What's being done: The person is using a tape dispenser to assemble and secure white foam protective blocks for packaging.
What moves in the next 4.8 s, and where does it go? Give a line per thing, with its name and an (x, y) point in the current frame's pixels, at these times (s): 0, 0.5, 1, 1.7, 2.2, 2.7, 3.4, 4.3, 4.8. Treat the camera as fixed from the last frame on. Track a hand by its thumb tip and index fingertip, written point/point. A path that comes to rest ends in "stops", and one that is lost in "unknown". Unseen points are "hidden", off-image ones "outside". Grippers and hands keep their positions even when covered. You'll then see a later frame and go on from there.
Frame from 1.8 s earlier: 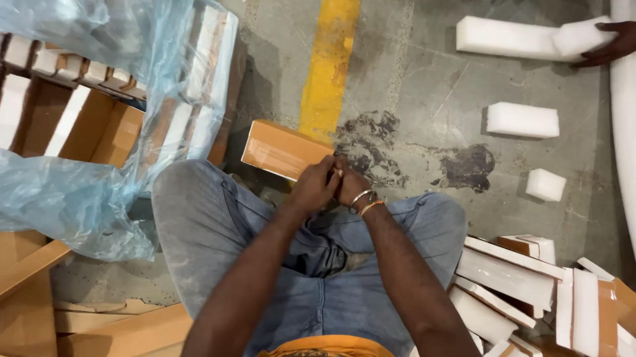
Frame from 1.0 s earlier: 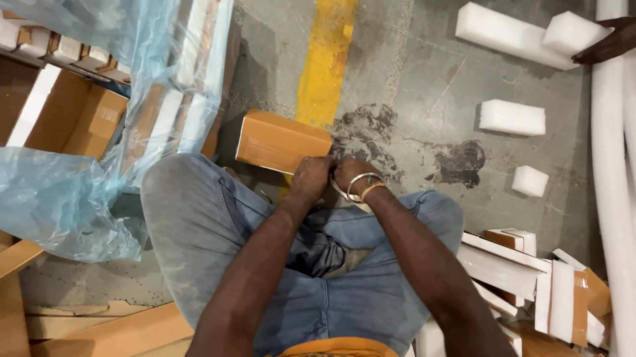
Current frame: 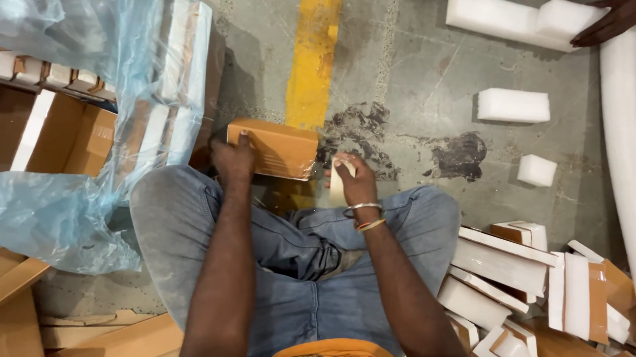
roll of clear packing tape: (340, 180) (334, 176) (331, 178) (327, 182) (329, 177) (319, 177) (533, 121) (411, 140) (412, 145)
taped cardboard and foam corner protector: (273, 150) (284, 149) (319, 159) (525, 264) hidden hidden hidden hidden hidden
white foam block: (514, 105) (514, 105) (514, 105) (514, 105) hidden hidden (506, 100) (368, 126) (373, 142)
L-shaped foam-lined cardboard corner: (60, 136) (60, 136) (60, 136) (60, 136) (60, 136) (60, 136) (60, 136) (60, 136) (79, 118)
left hand: (245, 132)/(219, 140) (267, 136)/(236, 138) (308, 188)/(287, 150) (490, 314)/(471, 214) (298, 226)/(293, 215) (149, 185)/(132, 187) (148, 191)/(133, 199) (145, 177)/(129, 184) (75, 150)/(42, 128)
right hand: (336, 164)/(335, 156) (334, 161)/(330, 154) (355, 146)/(347, 142) (332, 155)/(326, 149) (322, 163)/(326, 159) (312, 177)/(314, 168) (502, 105)/(510, 100) (361, 165)/(389, 130) (372, 158)/(392, 133)

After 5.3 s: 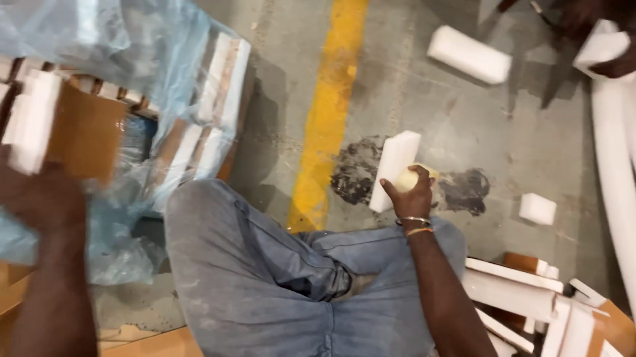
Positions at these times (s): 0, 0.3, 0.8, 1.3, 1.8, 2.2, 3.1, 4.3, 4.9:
roll of clear packing tape: (414, 179) (442, 182) (402, 187) (369, 207) (366, 188) (404, 196) (380, 186) (371, 237) (388, 198)
white foam block: (396, 169) (428, 170) (368, 199) (334, 218) (332, 198) (339, 196) (333, 190) stops
L-shaped foam-lined cardboard corner: (65, 129) (248, 133) (322, 185) (332, 178) (326, 172) (332, 172) stops
left hand: (152, 157)/(129, 132) (204, 152)/(208, 129) (297, 172)/(292, 146) (298, 182)/(296, 174) (314, 193)/(302, 179) (309, 188)/(291, 179) (306, 188)/(293, 181) (363, 220)/(362, 212) (267, 188)/(270, 191)
right hand: (381, 184)/(410, 169) (403, 184)/(439, 171) (369, 218)/(380, 192) (343, 236)/(339, 209) (337, 217)/(339, 188) (382, 201)/(394, 183) (361, 195)/(375, 177) (365, 215)/(361, 191) (382, 184)/(390, 187)

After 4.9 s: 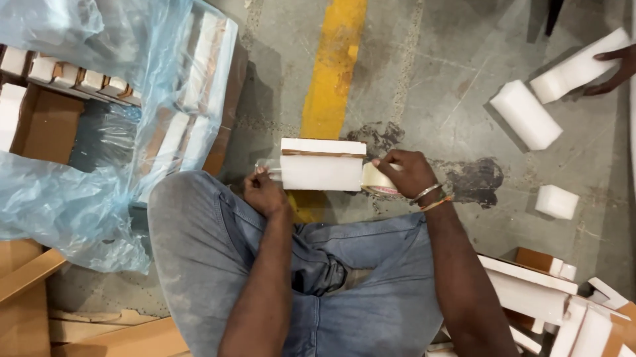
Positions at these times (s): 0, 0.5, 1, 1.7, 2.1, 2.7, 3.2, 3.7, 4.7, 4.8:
roll of clear packing tape: (381, 178) (374, 174) (377, 172) (380, 175) (406, 198) (400, 212) (395, 226) (328, 223) (344, 250) (346, 246)
white foam block: (321, 174) (321, 174) (325, 170) (334, 170) (340, 200) (349, 217) (339, 203) (336, 214) (330, 232) (328, 232)
L-shaped foam-lined cardboard corner: (323, 150) (323, 150) (327, 147) (332, 147) (328, 165) (347, 174) (371, 185) (290, 164) (318, 191) (320, 193)
left hand: (261, 168)/(264, 171) (273, 164)/(273, 170) (277, 161)/(280, 165) (316, 154)/(291, 158) (306, 174)/(299, 169) (310, 185)/(329, 186) (365, 229)/(329, 182) (283, 161)/(289, 165) (281, 175)/(308, 172) (285, 180)/(314, 177)
right hand: (375, 164)/(383, 167) (368, 163)/(380, 164) (368, 163)/(378, 163) (371, 165)/(383, 168) (398, 186)/(412, 188) (392, 187)/(404, 213) (394, 181)/(403, 171) (331, 189)/(322, 188) (339, 239)/(331, 237) (340, 238)/(337, 235)

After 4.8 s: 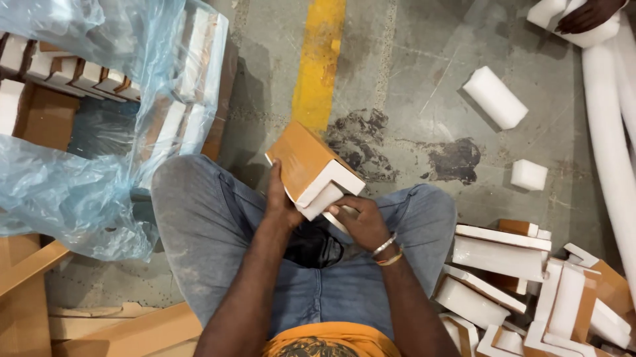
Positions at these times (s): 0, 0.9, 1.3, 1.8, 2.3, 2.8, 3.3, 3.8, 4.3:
roll of clear packing tape: (339, 218) (323, 173) (355, 186) (369, 187) (381, 188) (381, 185) (393, 192) (350, 233) (356, 230)
white foam block: (321, 201) (320, 187) (319, 180) (310, 182) (308, 191) (304, 190) (308, 192) (321, 192) (318, 191)
L-shaped foam-lined cardboard corner: (311, 167) (296, 151) (321, 154) (312, 159) (312, 169) (318, 171) (328, 171) stops
left hand: (278, 163)/(305, 160) (299, 155)/(289, 154) (298, 156)/(295, 164) (281, 164)/(275, 172) (319, 183)/(308, 176) (332, 181)/(339, 166) (341, 182)/(345, 177) (337, 184)/(343, 176) (358, 187)/(362, 172)
right hand: (332, 210)/(330, 209) (305, 157)/(309, 143) (337, 176)/(348, 170) (326, 180)/(343, 174) (333, 180)/(348, 171) (339, 178)/(353, 167) (343, 181)/(354, 181) (317, 254)/(324, 254) (326, 248)/(330, 249)

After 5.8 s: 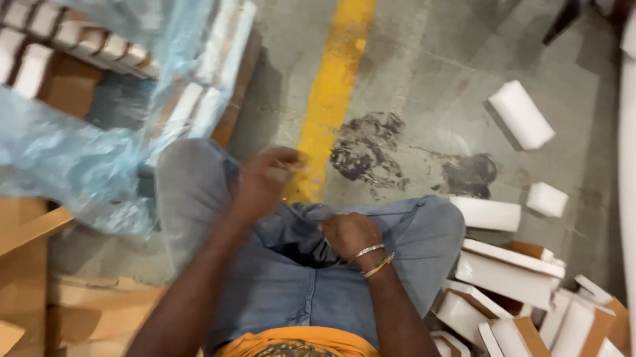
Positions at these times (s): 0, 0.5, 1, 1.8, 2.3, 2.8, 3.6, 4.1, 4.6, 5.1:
roll of clear packing tape: hidden (502, 195) (514, 237) (437, 161) (442, 157) (450, 155) (459, 157) (458, 158) (455, 159) (451, 157)
long white foam block: (487, 213) (487, 213) (486, 206) (414, 145) (421, 143) (433, 141) (447, 140) stops
L-shaped foam-lined cardboard corner: (179, 112) (179, 112) (179, 112) (177, 131) (153, 115) (206, 115) (323, 115) stops
left hand: (291, 169)/(294, 157) (160, 127)/(156, 126) (157, 144)/(148, 143) (162, 153)/(155, 135) (140, 134)/(121, 118) (201, 187)/(150, 143) (351, 169)/(346, 164) (359, 186)/(361, 177) (379, 131)/(371, 114) (158, 210)/(124, 189)
right hand: (325, 229)/(331, 230) (512, 182)/(517, 182) (479, 196)/(527, 223) (411, 164)/(442, 148) (413, 158)/(444, 144) (423, 153)/(454, 142) (433, 149)/(466, 145) stops

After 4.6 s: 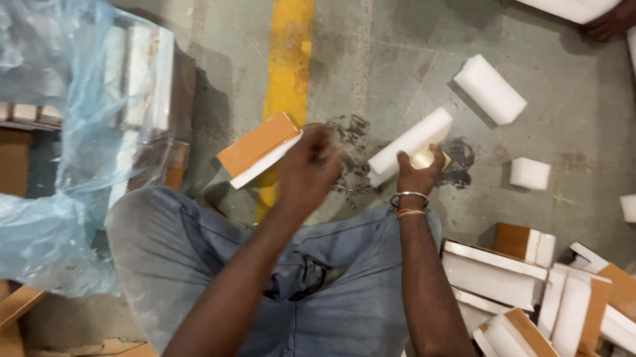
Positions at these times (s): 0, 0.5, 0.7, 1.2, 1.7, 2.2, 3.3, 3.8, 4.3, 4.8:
roll of clear packing tape: (427, 159) (423, 157) (428, 158) (426, 151) (330, 178) (342, 170) (363, 163) (361, 157) (345, 199) (348, 217)
long white foam block: (409, 145) (410, 145) (411, 145) (405, 134) (288, 188) (295, 182) (308, 180) (306, 177) (301, 177) (301, 177)
L-shaped foam-lined cardboard corner: (259, 149) (259, 149) (259, 149) (305, 186) (293, 158) (298, 158) (311, 155) (308, 152) stops
left hand: (333, 155)/(322, 138) (101, 288)/(55, 275) (240, 186)/(213, 173) (272, 188)/(269, 173) (262, 177)/(259, 170) (279, 182)/(265, 175) (281, 181)/(268, 174) (289, 183)/(269, 174) (320, 200)/(300, 180) (254, 180)/(259, 182)
right hand: (401, 154)/(432, 146) (402, 151)/(432, 144) (402, 153)/(433, 145) (391, 156)/(426, 138) (321, 215)/(308, 198) (333, 197)/(330, 181) (345, 175)/(366, 149) (344, 168)/(365, 143) (349, 183)/(341, 167) (340, 207)/(335, 178)

